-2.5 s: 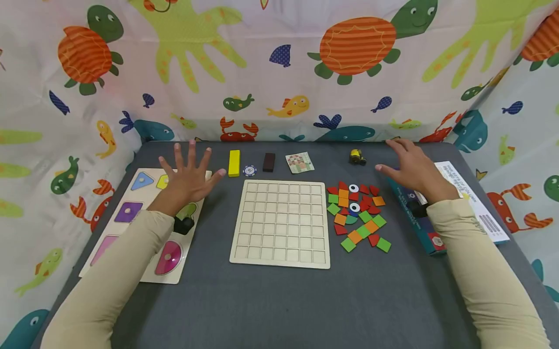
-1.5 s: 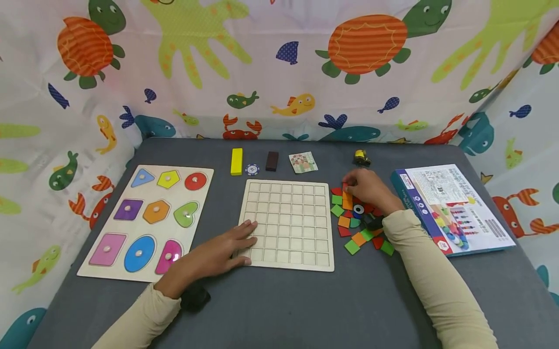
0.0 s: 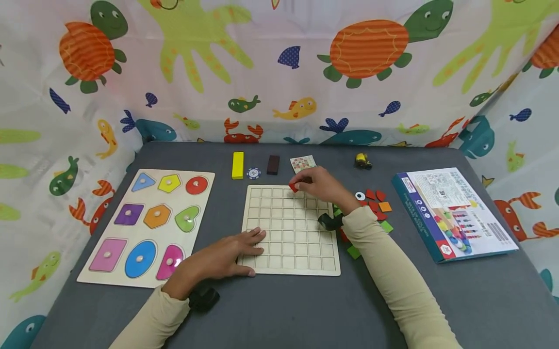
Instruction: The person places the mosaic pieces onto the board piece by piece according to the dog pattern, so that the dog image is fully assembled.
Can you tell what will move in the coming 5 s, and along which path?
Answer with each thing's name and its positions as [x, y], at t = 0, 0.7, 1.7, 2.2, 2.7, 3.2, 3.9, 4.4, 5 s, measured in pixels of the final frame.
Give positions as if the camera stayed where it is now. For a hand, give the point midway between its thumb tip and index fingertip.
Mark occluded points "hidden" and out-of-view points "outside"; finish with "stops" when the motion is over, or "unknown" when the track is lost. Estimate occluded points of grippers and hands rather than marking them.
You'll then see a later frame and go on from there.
red quarter-circle mosaic tile: [293, 187] [268, 191] stops
orange square mosaic tile: [349, 199] [349, 199] [349, 199] [349, 199] [349, 199] [349, 199] [339, 192] [310, 189] [279, 192]
right hand: [296, 185] [270, 188] [277, 185] [314, 182] [337, 185] [346, 195] [340, 191] [309, 185] [281, 187]

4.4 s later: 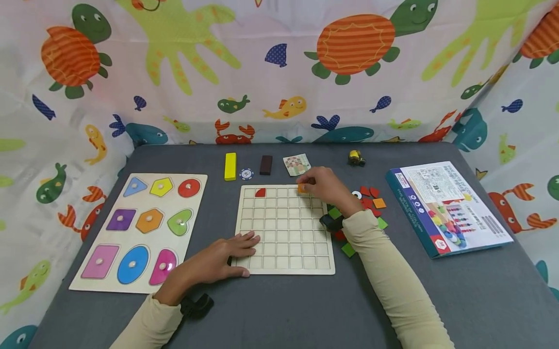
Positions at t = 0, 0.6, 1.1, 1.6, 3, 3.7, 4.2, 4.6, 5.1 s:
orange square mosaic tile: [302, 188] [271, 192] stops
red quarter-circle mosaic tile: [331, 191] [331, 191] [331, 191] [331, 191] [331, 191] [333, 190] [333, 181] [325, 174] [309, 175]
right hand: [301, 184] [273, 187] [271, 187] [271, 189] [328, 185] [333, 190] [332, 179] [322, 174] [309, 175]

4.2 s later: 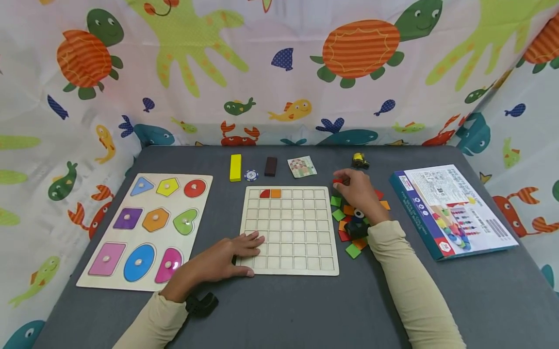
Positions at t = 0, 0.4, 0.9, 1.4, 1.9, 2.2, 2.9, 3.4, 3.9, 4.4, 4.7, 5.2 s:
red quarter-circle mosaic tile: [337, 182] [330, 175] [313, 176] [302, 182] [287, 191] stops
right hand: [336, 180] [327, 175] [313, 176] [302, 180] [290, 187] [287, 189] [288, 190] [312, 181] [338, 187] [357, 196] [361, 201] [361, 206]

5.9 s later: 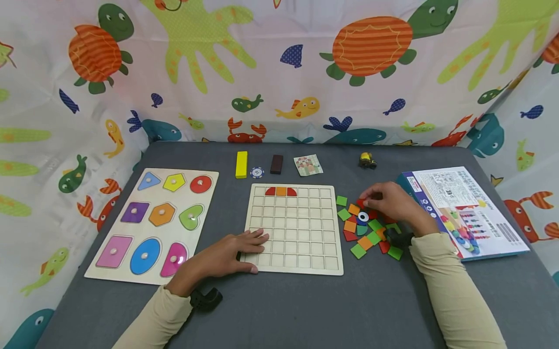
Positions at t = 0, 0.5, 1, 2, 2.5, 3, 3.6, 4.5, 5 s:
red quarter-circle mosaic tile: [361, 203] [333, 198] [300, 197] [259, 197] stops
right hand: [363, 200] [336, 196] [303, 195] [263, 193] [260, 198] [260, 198] [281, 186] [335, 192] [366, 188]

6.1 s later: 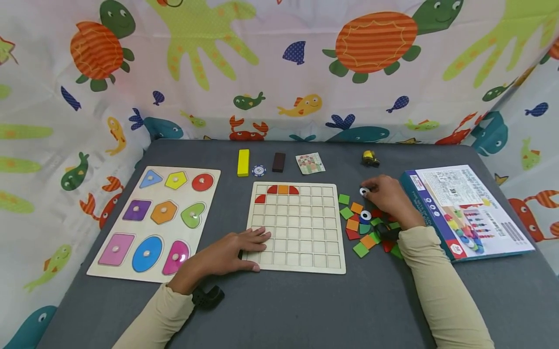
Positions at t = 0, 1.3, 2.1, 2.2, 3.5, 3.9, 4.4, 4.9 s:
green square mosaic tile: [376, 222] [376, 222] [376, 226] [375, 226] [318, 203] [283, 207] [261, 207] [260, 208]
right hand: [365, 189] [378, 209] [375, 227] [375, 226] [318, 199] [284, 202] [262, 202] [260, 202]

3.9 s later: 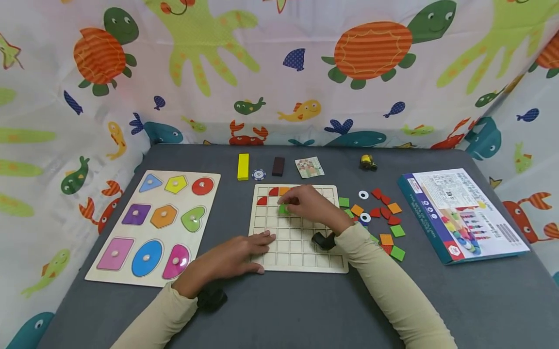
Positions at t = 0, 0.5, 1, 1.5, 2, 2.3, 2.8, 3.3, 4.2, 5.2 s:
green square mosaic tile: [284, 209] [262, 210] stops
red quarter-circle mosaic tile: [352, 237] [352, 237] [352, 237] [352, 237] [352, 237] [352, 237] [352, 236] [354, 238] [304, 217] [272, 213]
right hand: [284, 205] [263, 205] [260, 205] [272, 205] [332, 213] [350, 233] [349, 239] [352, 242] [303, 220] [271, 215]

